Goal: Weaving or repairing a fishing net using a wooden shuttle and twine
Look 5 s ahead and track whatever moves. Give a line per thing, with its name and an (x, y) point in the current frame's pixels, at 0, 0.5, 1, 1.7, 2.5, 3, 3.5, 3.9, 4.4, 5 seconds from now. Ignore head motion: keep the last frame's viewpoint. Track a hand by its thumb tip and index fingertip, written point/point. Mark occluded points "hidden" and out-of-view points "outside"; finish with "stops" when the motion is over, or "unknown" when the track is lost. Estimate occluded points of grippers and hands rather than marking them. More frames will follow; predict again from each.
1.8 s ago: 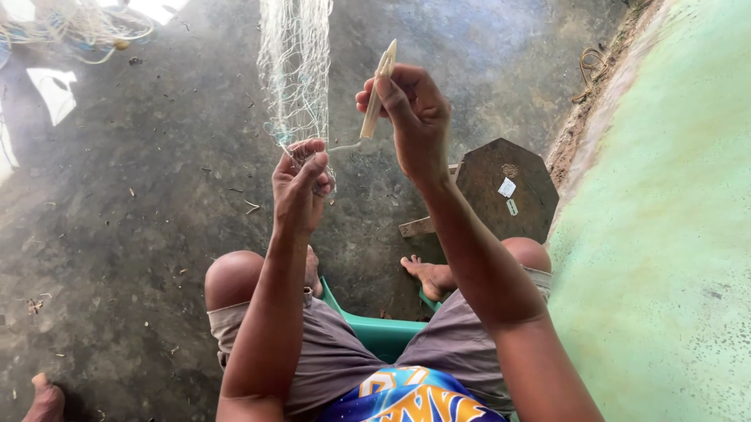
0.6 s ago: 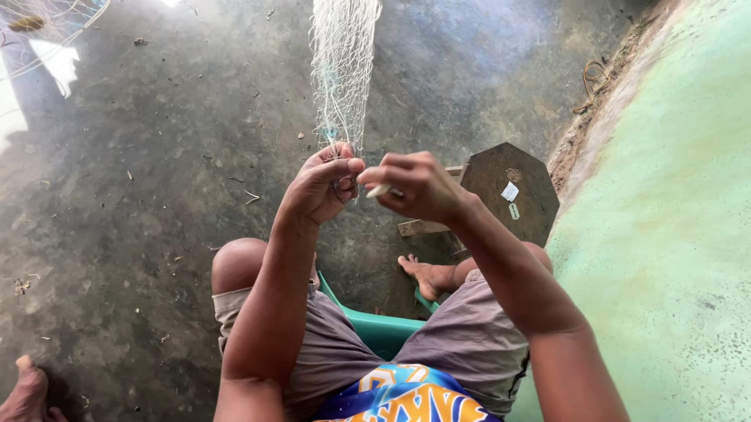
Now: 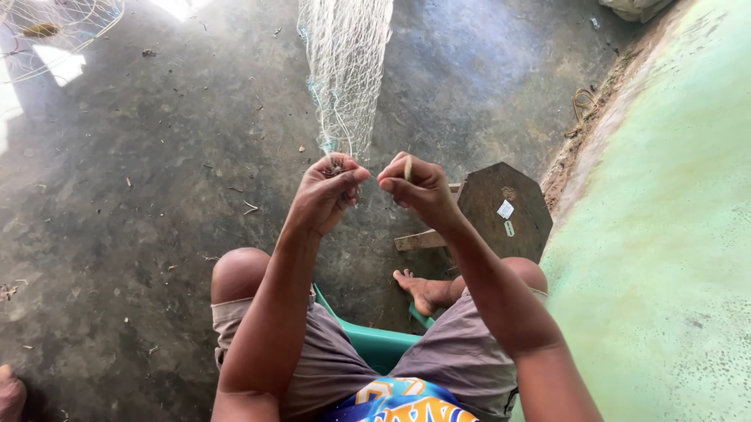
wooden netting shuttle: (407, 170) (409, 175) (392, 182) (423, 161) (372, 192) (402, 169) (476, 178) (509, 184) (511, 224) (493, 243)
left hand: (363, 172)/(352, 168) (355, 167)/(346, 164) (368, 176)/(351, 163) (357, 171)/(344, 160) (353, 170)/(346, 160) (352, 166)/(341, 159) (349, 164)/(338, 159) (353, 162)/(339, 158) (355, 174)/(340, 165) (354, 178)/(337, 163)
right hand: (384, 182)/(383, 181) (378, 176)/(378, 173) (373, 182)/(373, 177) (421, 154)/(407, 141) (370, 179)/(369, 175) (408, 167)/(400, 165) (495, 176)/(486, 164) (530, 178)/(519, 168) (530, 221)/(520, 208) (512, 240)/(495, 230)

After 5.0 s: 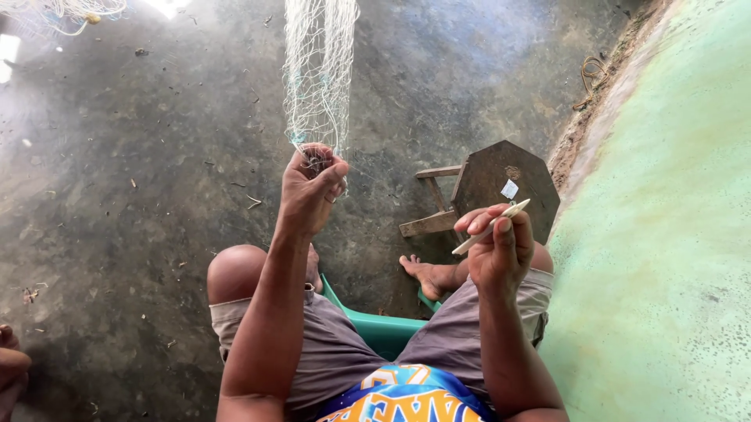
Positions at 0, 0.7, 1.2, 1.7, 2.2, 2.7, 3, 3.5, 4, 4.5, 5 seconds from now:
white fishing net: (319, 77) (320, 56) (308, 67) (318, 67) (322, 73) (328, 69) (318, 72) (317, 71) (324, 73) stops
wooden netting shuttle: (490, 226) (170, 126) (315, 241) (360, 163) (357, 161) (346, 154) (399, 171) (372, 160) (354, 161) (350, 158) (359, 163)
right hand: (510, 222)/(493, 213) (205, 126)/(214, 144) (336, 235)/(325, 238) (363, 170)/(357, 162) (358, 160)/(352, 157) (338, 156)/(340, 145) (410, 173)/(403, 164) (375, 163)/(371, 155) (358, 160)/(353, 156) (351, 158)/(348, 153) (352, 166)/(348, 149)

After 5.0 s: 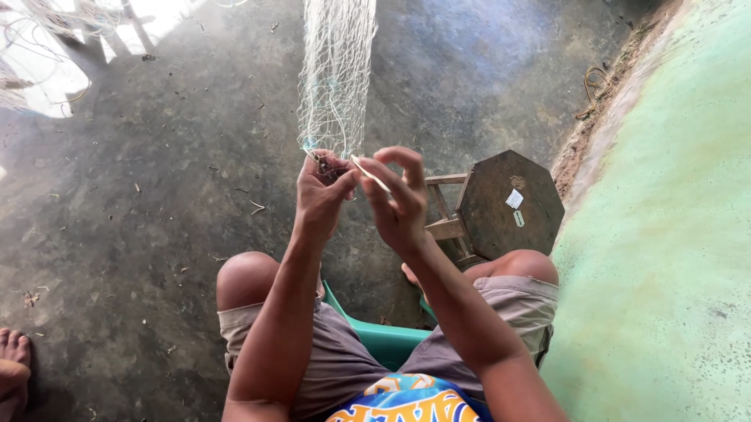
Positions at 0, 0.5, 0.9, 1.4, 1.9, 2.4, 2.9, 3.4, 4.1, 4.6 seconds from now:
white fishing net: (336, 80) (337, 86) (338, 90) (333, 92) (323, 96) (325, 98) (342, 91) (346, 93) (332, 90) (333, 89)
wooden netting shuttle: (372, 175) (419, 233) (407, 280) (411, 287) (384, 255) (374, 286) (467, 240) (463, 234) (453, 237) (455, 231)
left hand: (361, 171)/(339, 163) (359, 173)/(338, 164) (358, 177)/(335, 167) (348, 170)/(345, 165) (350, 159)/(349, 161) (352, 162)/(351, 171) (363, 187)/(353, 167) (368, 190)/(352, 167) (365, 174)/(345, 156) (365, 169)/(342, 155)
right hand: (365, 177)/(362, 160) (425, 236)/(408, 228) (407, 284)/(391, 276) (407, 289)/(389, 289) (368, 256)/(364, 266) (358, 277)/(368, 296) (452, 232)/(454, 253) (453, 231)/(453, 255) (450, 226)/(452, 247) (452, 221)/(453, 241)

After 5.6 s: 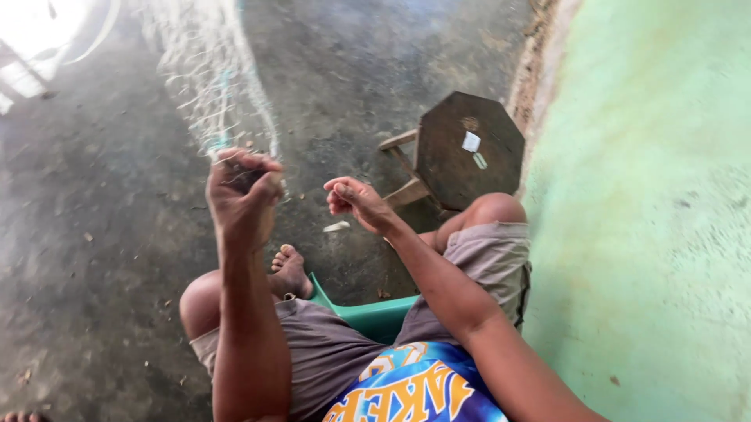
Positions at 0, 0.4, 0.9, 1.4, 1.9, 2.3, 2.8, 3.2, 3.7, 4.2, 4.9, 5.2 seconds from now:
white fishing net: (214, 77) (214, 70) (221, 72) (209, 69) (211, 39) (228, 41) (241, 46) (240, 45) (244, 50) (246, 52) (243, 50) (237, 47)
wooden netting shuttle: (337, 226) hidden hidden hidden (307, 205) (312, 190) (317, 171) (310, 191) (307, 189) (304, 188) (325, 182) (299, 182)
razor blade: (480, 161) (467, 168) (450, 178) (411, 165) (342, 141) (326, 143) (325, 135) (315, 132) (306, 134) (304, 135) (324, 122) (314, 141)
left hand: (282, 173)/(249, 166) (255, 166)/(230, 161) (268, 154)/(241, 152) (279, 156)/(248, 152) (286, 155)/(258, 144) (293, 150)/(272, 139) (309, 151)/(286, 135) (308, 153)/(285, 138) (310, 152)/(287, 139) (312, 153)/(290, 140) (305, 153)/(284, 140) (299, 151)/(277, 139)
right hand: (335, 184)/(327, 184) (463, 157)/(477, 149) (425, 197)/(446, 179) (429, 171)/(431, 170) (350, 129)/(348, 123) (336, 148)/(331, 133) (334, 145)/(334, 136) (321, 147)/(322, 143) (318, 146)/(319, 141) (316, 146)/(317, 142) (327, 137)/(328, 129) (321, 146)/(321, 150)

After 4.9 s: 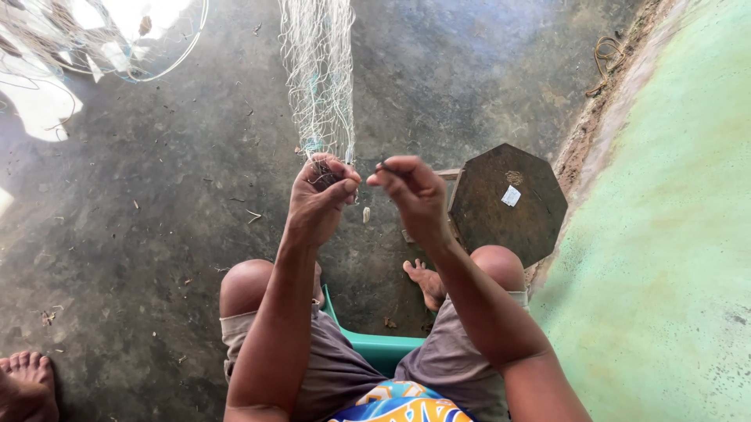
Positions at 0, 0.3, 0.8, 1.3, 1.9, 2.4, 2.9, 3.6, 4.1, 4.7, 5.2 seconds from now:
white fishing net: (320, 80) (315, 77) (296, 85) (290, 89) (299, 92) (292, 92) (298, 95) (286, 100) (287, 107) (295, 105) (294, 104)
wooden netting shuttle: (366, 215) (341, 210) (375, 227) (373, 212) (370, 194) (329, 214) (343, 210) (363, 206) hidden hidden (342, 206)
razor blade: (383, 168) (368, 183) (377, 165) (368, 166) (362, 156) (353, 181) (344, 179) (353, 171) (350, 170) (348, 183) (342, 183)
left hand: (354, 183)/(336, 167) (348, 181)/(330, 165) (343, 183)/(321, 167) (338, 175)/(322, 169) (339, 186)/(318, 169) (335, 181)/(313, 168) (338, 183)/(316, 169) (331, 182)/(316, 175) (327, 177)/(317, 176) (335, 182)/(319, 174) (336, 183)/(314, 173)
right hand: (379, 175)/(381, 168) (371, 183)/(370, 186) (382, 171)/(378, 171) (375, 171)/(369, 172) (365, 162)/(361, 161) (347, 187)/(348, 184) (344, 182)/(345, 178) (352, 178)/(353, 179) (349, 176)/(350, 180) (344, 185)/(348, 185) (341, 183)/(341, 183)

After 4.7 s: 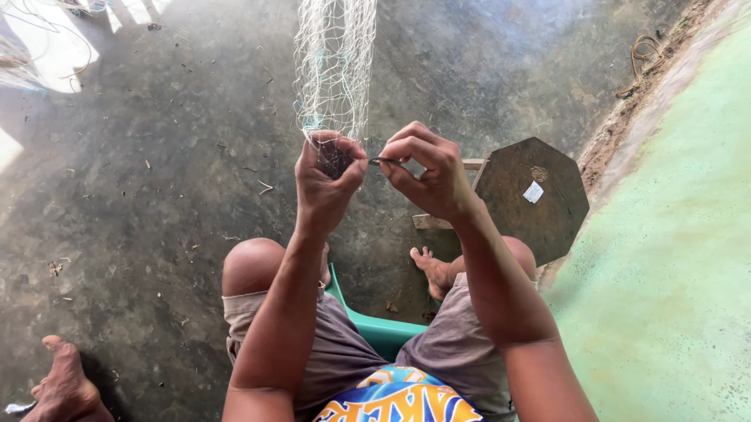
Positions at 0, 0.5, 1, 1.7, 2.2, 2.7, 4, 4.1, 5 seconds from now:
white fishing net: (334, 70) (332, 70) (332, 71) (332, 71) (332, 71) (331, 68) (323, 79) (304, 61) (284, 45)
wooden netting shuttle: hidden (371, 184) (371, 149) hidden hidden (392, 171) (375, 211) (420, 209) (431, 166)
razor blade: (381, 161) (375, 159) (374, 158) (373, 157) (373, 156) (413, 143) (502, 207) stops
left hand: (367, 158)/(351, 148) (367, 159)/(345, 146) (367, 161)/(346, 147) (368, 160)/(346, 148) (368, 160)/(346, 148) (361, 158)/(341, 146) (325, 188)/(317, 179) (303, 175)/(296, 168) (309, 178)/(305, 168)
right hand: (378, 162)/(382, 162) (374, 159)/(375, 160) (374, 157)/(375, 158) (374, 157)/(374, 158) (373, 157)/(374, 158) (415, 146)/(412, 153) (372, 216)/(362, 214) (412, 215)/(402, 225) (444, 160)/(417, 146)

